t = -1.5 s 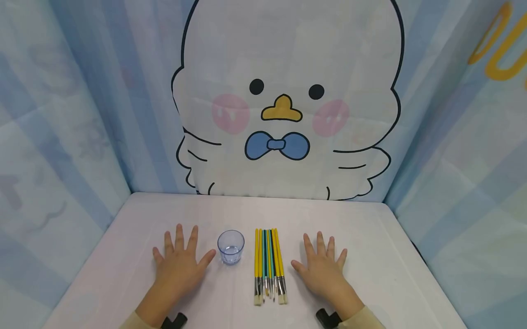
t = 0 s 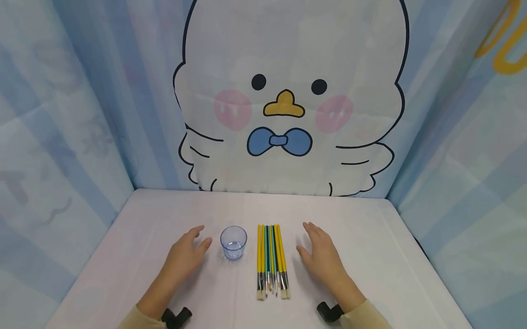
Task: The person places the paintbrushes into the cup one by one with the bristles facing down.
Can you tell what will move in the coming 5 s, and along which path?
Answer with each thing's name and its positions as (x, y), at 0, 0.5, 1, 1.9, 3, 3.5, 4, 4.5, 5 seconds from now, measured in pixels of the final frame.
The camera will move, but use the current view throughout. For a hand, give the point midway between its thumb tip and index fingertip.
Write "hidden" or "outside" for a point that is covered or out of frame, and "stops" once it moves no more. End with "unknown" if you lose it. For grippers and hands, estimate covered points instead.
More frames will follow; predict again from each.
left hand: (208, 232) (209, 232) (212, 230) (221, 230) (226, 230) stops
right hand: (302, 234) (301, 233) (299, 232) (293, 234) (285, 238) (283, 239) stops

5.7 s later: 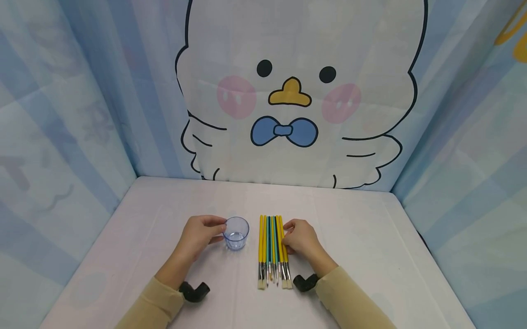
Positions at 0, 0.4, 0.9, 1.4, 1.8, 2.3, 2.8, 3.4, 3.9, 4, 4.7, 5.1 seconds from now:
wide yellow paintbrush: (285, 250) (285, 251) (286, 251) (287, 248) (287, 247) (284, 239) (279, 229) (272, 223) (265, 214) (262, 214) (250, 203) (241, 208)
right hand: (285, 234) (284, 233) (285, 233) (285, 231) (284, 228) (285, 219) (283, 209) (279, 203) (273, 196) (271, 196) (259, 187) (247, 191)

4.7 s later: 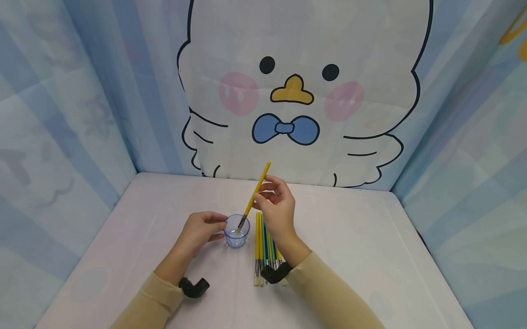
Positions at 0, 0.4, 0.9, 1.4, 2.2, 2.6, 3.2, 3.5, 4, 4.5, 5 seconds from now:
wide yellow paintbrush: (251, 201) (242, 205) (238, 210) (236, 211) stops
right hand: (260, 185) (248, 189) (242, 194) (239, 195) (236, 194) (236, 194) (239, 195) (246, 196) (257, 199) (267, 204) (273, 208)

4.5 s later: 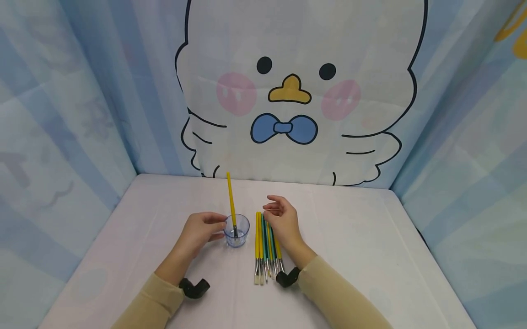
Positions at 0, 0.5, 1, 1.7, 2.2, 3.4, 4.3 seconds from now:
yellow paintbrush: (278, 249) (278, 249) (278, 249) (278, 249) (278, 249) (281, 247) (281, 237)
right hand: (267, 203) (272, 207) (274, 212) (278, 222) (277, 227) (278, 230) (282, 221)

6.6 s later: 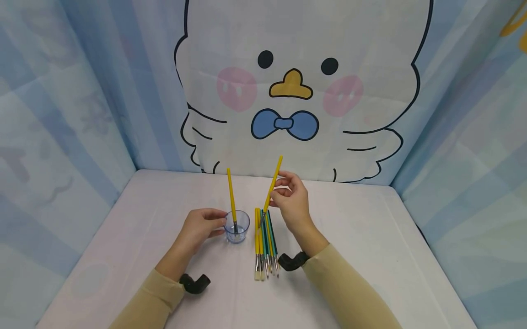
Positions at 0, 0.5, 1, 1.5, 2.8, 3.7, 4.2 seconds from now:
yellow paintbrush: (269, 195) (264, 190) (255, 191) (247, 197) (237, 205) (232, 206) (232, 206)
right hand: (275, 181) (269, 177) (261, 177) (251, 184) (239, 192) (244, 194) (252, 196)

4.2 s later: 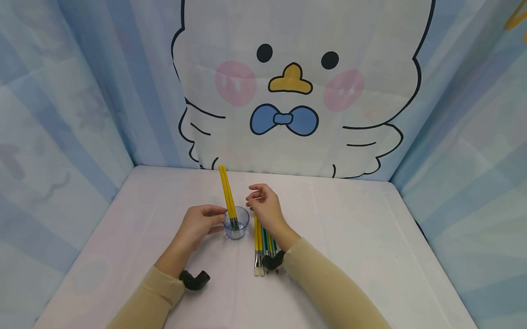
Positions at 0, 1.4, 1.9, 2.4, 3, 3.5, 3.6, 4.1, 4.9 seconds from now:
right hand: (251, 192) (274, 204) (275, 215) (275, 221) (275, 221) (277, 220) stops

